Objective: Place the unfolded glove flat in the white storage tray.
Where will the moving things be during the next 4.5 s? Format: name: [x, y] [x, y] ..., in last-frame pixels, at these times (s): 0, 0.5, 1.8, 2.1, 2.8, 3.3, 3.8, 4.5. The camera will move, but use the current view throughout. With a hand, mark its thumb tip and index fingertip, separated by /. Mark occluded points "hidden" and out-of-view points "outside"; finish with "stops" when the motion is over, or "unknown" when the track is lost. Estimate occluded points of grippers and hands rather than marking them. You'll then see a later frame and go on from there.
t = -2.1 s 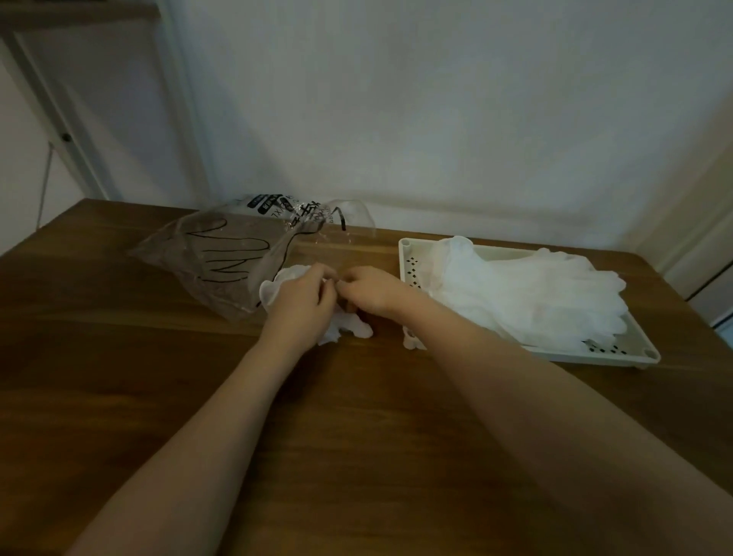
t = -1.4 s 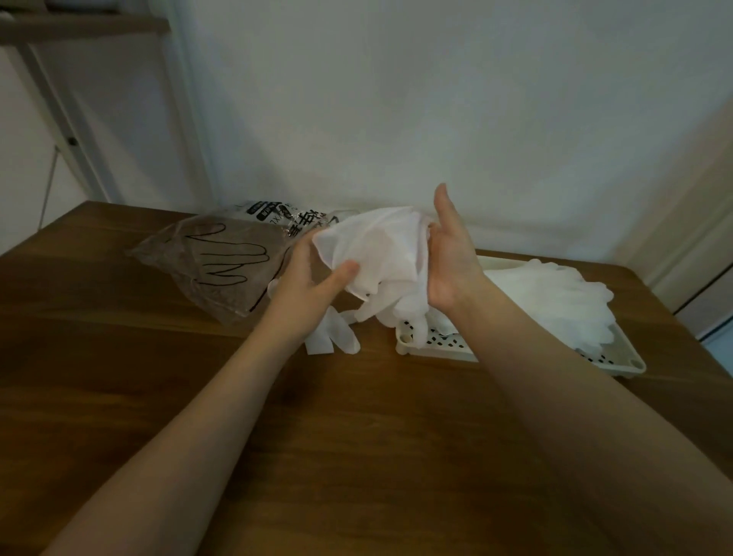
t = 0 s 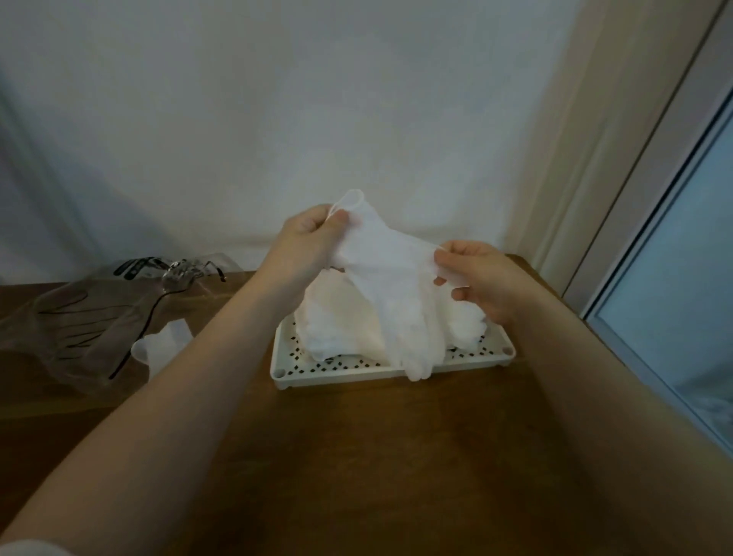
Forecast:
white disposable glove: [392, 275] [429, 169] [376, 310] [390, 309] stops
white disposable glove: [164, 346] [164, 346] [164, 346] [164, 346] [181, 333] [226, 311] [215, 352] [239, 381]
left hand: [344, 210]/[362, 222] [380, 162]/[385, 168] [337, 320]/[326, 320] [261, 308]/[284, 298] [197, 318]/[216, 315] [209, 304]/[235, 301] [257, 290]/[253, 325] [262, 357]/[282, 351]
right hand: [433, 252]/[429, 264] [477, 176]/[460, 183] [397, 310]/[432, 269] [301, 312]/[313, 298] [198, 321]/[203, 298] [310, 284]/[287, 292] [238, 333]/[230, 321] [265, 356]/[256, 330]

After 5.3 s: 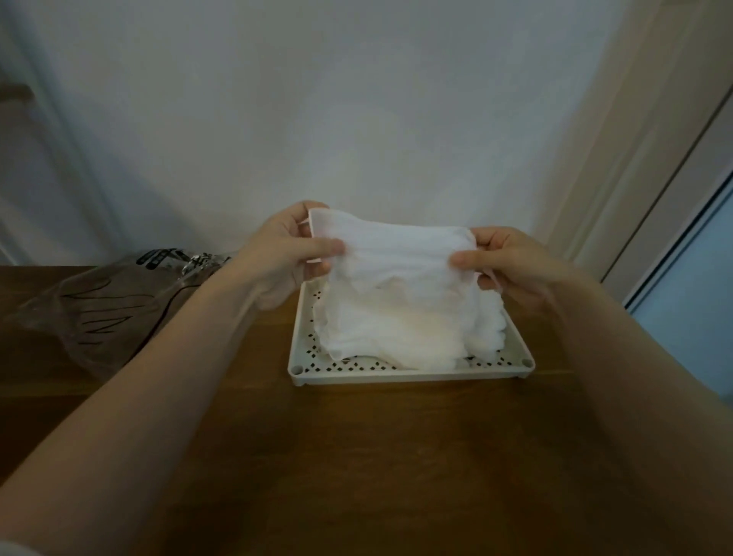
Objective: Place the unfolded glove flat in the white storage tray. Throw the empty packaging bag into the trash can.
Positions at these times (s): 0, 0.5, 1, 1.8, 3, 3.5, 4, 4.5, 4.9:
white disposable glove: [399, 254] [431, 226] [406, 316] [406, 318] [414, 323] stops
clear printed plastic packaging bag: [120, 307] [120, 307] [120, 307] [120, 307] [120, 307] [154, 311] [261, 322] [253, 321] outside
left hand: [345, 250]/[339, 221] [376, 241]/[376, 238] [350, 339]/[345, 350] [386, 354]/[366, 290] [252, 300]/[267, 282] [234, 323]/[226, 311] [248, 292]/[251, 292] [256, 347]/[242, 277] outside
right hand: [442, 261]/[437, 256] [495, 224]/[480, 221] [462, 329]/[458, 333] [430, 358]/[431, 280] [301, 295]/[309, 290] [298, 320]/[297, 296] [276, 316]/[282, 270] [276, 316]/[264, 294] outside

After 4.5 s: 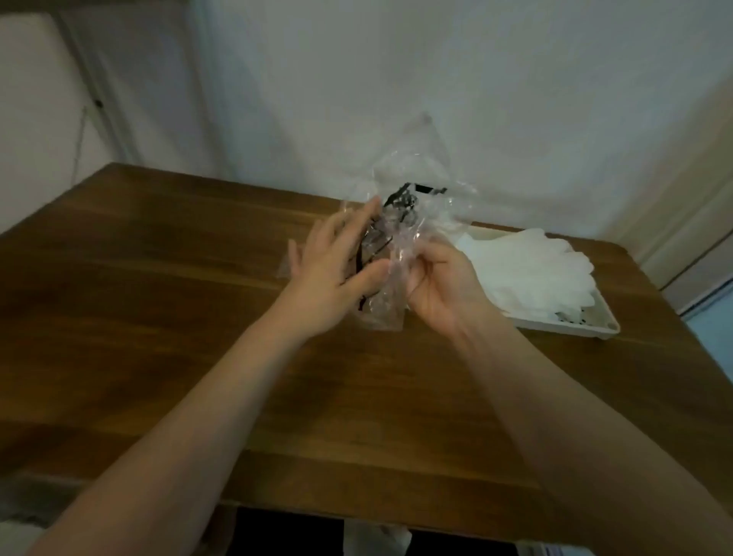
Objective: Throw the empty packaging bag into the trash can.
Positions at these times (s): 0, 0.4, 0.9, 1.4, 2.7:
clear printed plastic packaging bag: [392, 235] [131, 359] outside outside hidden
left hand: [396, 257]/[382, 194] [141, 386]/[109, 319] outside outside [397, 314]/[402, 287]
right hand: [400, 237]/[393, 215] [99, 371]/[43, 382] outside outside [441, 316]/[427, 315]

